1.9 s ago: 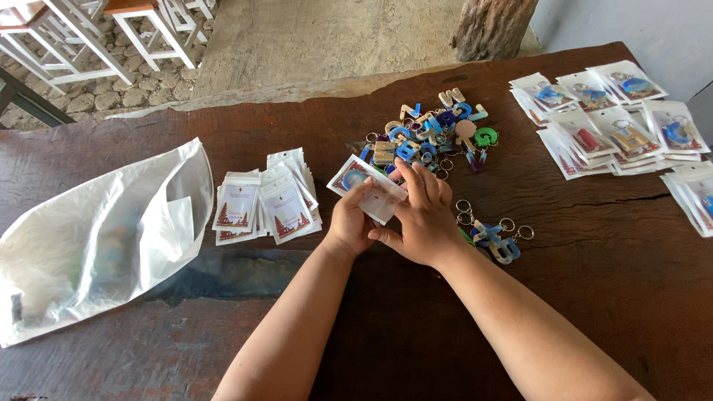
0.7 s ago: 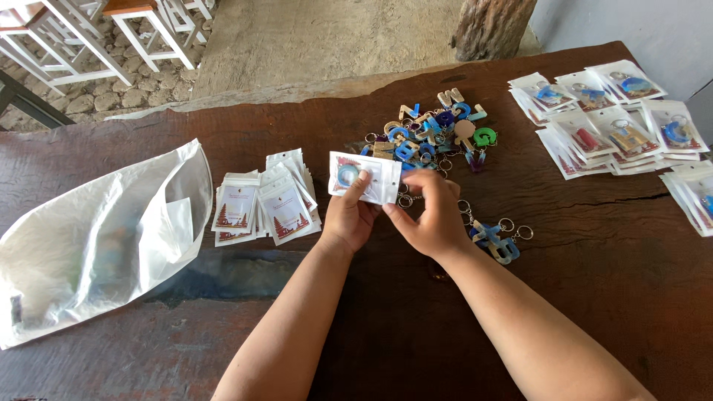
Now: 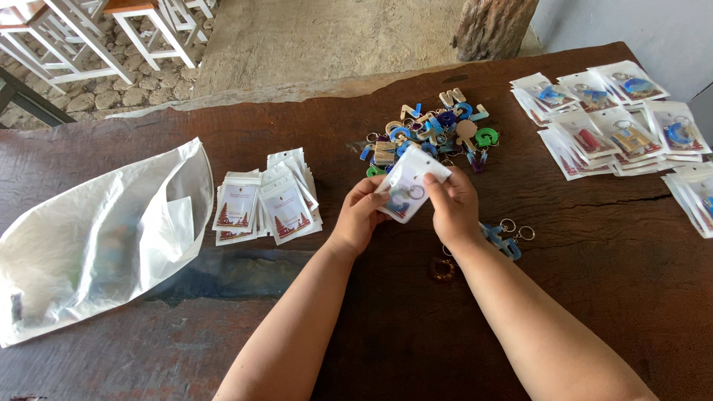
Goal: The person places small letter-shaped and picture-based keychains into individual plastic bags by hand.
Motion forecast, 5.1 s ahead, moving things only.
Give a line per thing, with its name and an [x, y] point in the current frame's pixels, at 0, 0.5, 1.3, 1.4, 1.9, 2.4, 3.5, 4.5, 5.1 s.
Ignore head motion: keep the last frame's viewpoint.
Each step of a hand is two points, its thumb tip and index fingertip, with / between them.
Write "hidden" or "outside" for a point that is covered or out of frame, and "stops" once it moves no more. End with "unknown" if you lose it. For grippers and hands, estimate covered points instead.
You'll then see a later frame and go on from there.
small plastic bag with printed card: [410, 184] [398, 206] [397, 209] [397, 210] [393, 208] [398, 204] [399, 210] [387, 184] [373, 178]
blue letter keychain: [401, 200] [397, 222] [398, 226] [398, 226] [395, 225] [399, 218] [399, 223] [392, 203] [379, 196]
left hand: [389, 194]/[391, 182] [397, 191]/[394, 193] [404, 191]/[396, 195] [408, 192]/[400, 193] [403, 187]/[399, 193] [392, 186]/[389, 194] [392, 194]/[385, 200] [391, 180]/[390, 189] [355, 170]/[370, 190]
right hand: [421, 178]/[423, 189] [406, 194]/[409, 200] [404, 190]/[411, 202] [406, 191]/[410, 204] [403, 191]/[406, 201] [413, 186]/[417, 197] [406, 187]/[414, 205] [400, 190]/[402, 195] [391, 204]/[394, 219]

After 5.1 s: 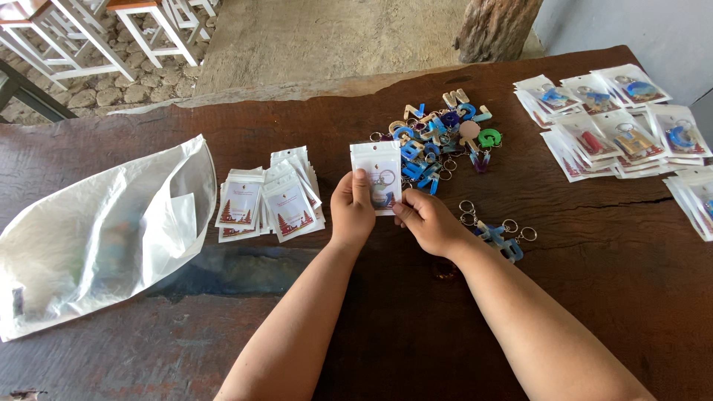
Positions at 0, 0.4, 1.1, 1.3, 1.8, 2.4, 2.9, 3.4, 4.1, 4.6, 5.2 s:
small plastic bag with printed card: [377, 177] [376, 178] [409, 196] [402, 205] [405, 203] [409, 181] [541, 142] outside outside outside outside
blue letter keychain: [382, 195] [382, 195] [405, 212] [403, 220] [406, 216] [420, 195] [553, 159] outside outside outside outside
left hand: [359, 169]/[373, 188] [351, 170]/[369, 191] [389, 185]/[394, 206] [392, 187]/[394, 197] [396, 188]/[386, 199] [393, 183]/[393, 184] [392, 188]/[399, 179] [409, 205]/[414, 198] [411, 208]/[415, 203] stops
right hand: [394, 203]/[397, 219] [399, 202]/[400, 215] [424, 177]/[427, 193] [414, 185]/[416, 202] [417, 183]/[417, 190] [399, 211]/[419, 187] [518, 172]/[542, 154] [711, 201]/outside [698, 210]/outside [691, 218]/outside [680, 181]/[696, 180]

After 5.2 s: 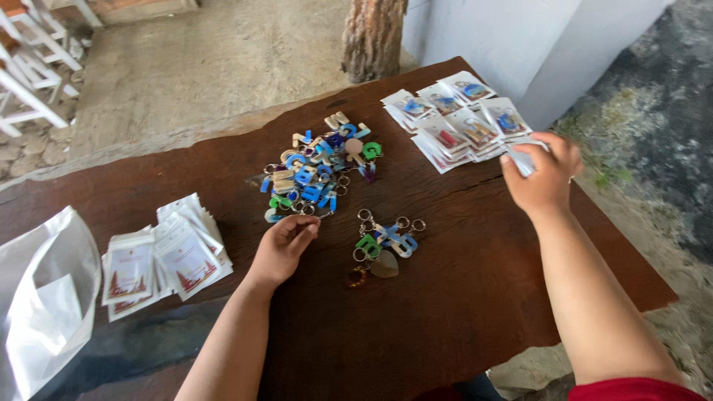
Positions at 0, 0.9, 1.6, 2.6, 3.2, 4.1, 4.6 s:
small plastic bag with printed card: [527, 155] [508, 162] stops
blue letter keychain: [537, 169] [521, 167] stops
small plastic bag with printed card: [186, 258] [186, 258] [214, 251] [306, 196] [291, 195] [271, 201] [271, 201]
left hand: [315, 228]/[319, 221] [250, 219]/[257, 212] [193, 245]/[181, 242] [289, 209]/[286, 211] [294, 210]/[287, 217] stops
right hand: [506, 156]/[515, 153] [299, 228]/[302, 228] [301, 227]/[304, 227] [327, 182]/[335, 173] [289, 225]/[297, 209] [288, 224]/[287, 221] [298, 214]/[297, 212]

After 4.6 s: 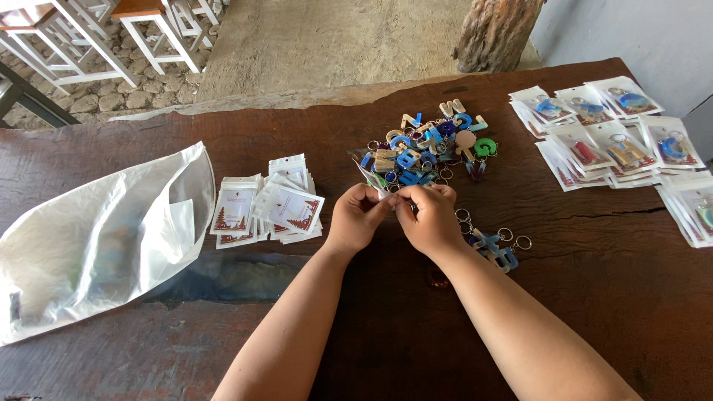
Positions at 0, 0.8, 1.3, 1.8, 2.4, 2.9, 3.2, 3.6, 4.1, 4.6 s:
small plastic bag with printed card: [373, 180] [374, 183] [374, 180] [377, 178] [362, 181] [354, 191] [353, 190] [353, 192] [355, 192] [345, 194]
left hand: [394, 199]/[382, 202] [388, 203]/[377, 208] [381, 203]/[374, 205] [387, 209]/[362, 173] [360, 180]/[359, 173] [359, 188]/[363, 179] [353, 191]/[371, 176] [341, 180]/[365, 174] [350, 177]/[367, 175] [337, 172]/[350, 169]
right hand: [395, 200]/[395, 198] [396, 206]/[396, 201] [393, 202]/[395, 193] [404, 198]/[393, 201] [392, 204]/[384, 210] [378, 214]/[372, 208] [360, 242]/[366, 207] [357, 249]/[358, 198] [358, 254]/[358, 200] [403, 192]/[401, 196]

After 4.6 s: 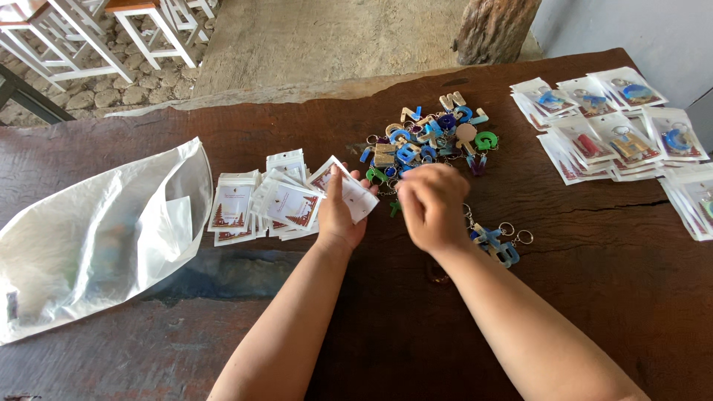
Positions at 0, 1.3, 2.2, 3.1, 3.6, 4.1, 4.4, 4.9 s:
small green letter keychain: [396, 207] [405, 201] [369, 213] [364, 214] [366, 222] [384, 247] [383, 247] [381, 227]
left hand: [335, 168]/[349, 164] [308, 180]/[352, 165] [304, 178]/[356, 163] [303, 181]/[350, 161] [314, 179]/[362, 167] [308, 182]/[348, 162] stops
right hand: [402, 187]/[401, 191] [389, 202]/[399, 198] [371, 216]/[378, 213] [374, 217]/[365, 206] [374, 216]/[379, 216] [394, 214]/[392, 216] [393, 249]/[383, 240] [383, 231]/[388, 224]

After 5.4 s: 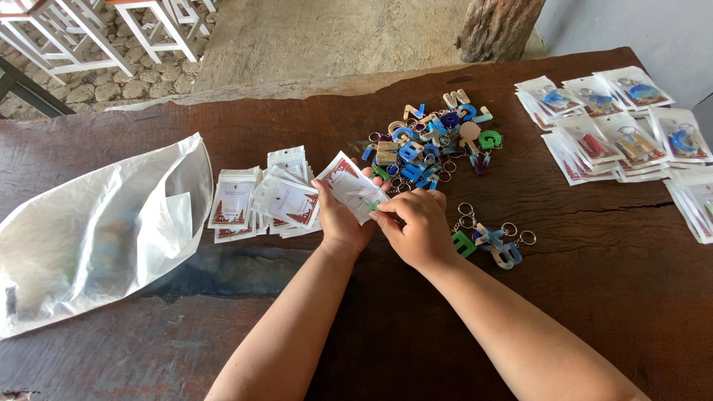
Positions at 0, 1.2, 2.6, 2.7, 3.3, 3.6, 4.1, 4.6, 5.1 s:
small plastic bag with printed card: [352, 187] [345, 188] [355, 186] [355, 186] [354, 186] [355, 186] [355, 188] [368, 188] [358, 187]
small green letter keychain: [374, 205] [352, 200] [365, 200] [365, 200] [368, 200] [369, 198] [365, 193] [363, 180] [353, 179]
left hand: [315, 180]/[359, 162] [313, 183]/[351, 164] [365, 187]/[378, 166] [365, 187]/[377, 165] [362, 185]/[373, 165] [363, 187]/[376, 167] [352, 180]/[376, 168] [369, 183]/[384, 182] [357, 184]/[379, 173]
right hand: [372, 213]/[380, 210] [359, 242]/[359, 202] [380, 212]/[386, 202] [379, 213]/[395, 203] [378, 219]/[385, 207] [385, 205]/[390, 205] [366, 225]/[373, 205] [359, 244]/[365, 198] [360, 240]/[378, 204]

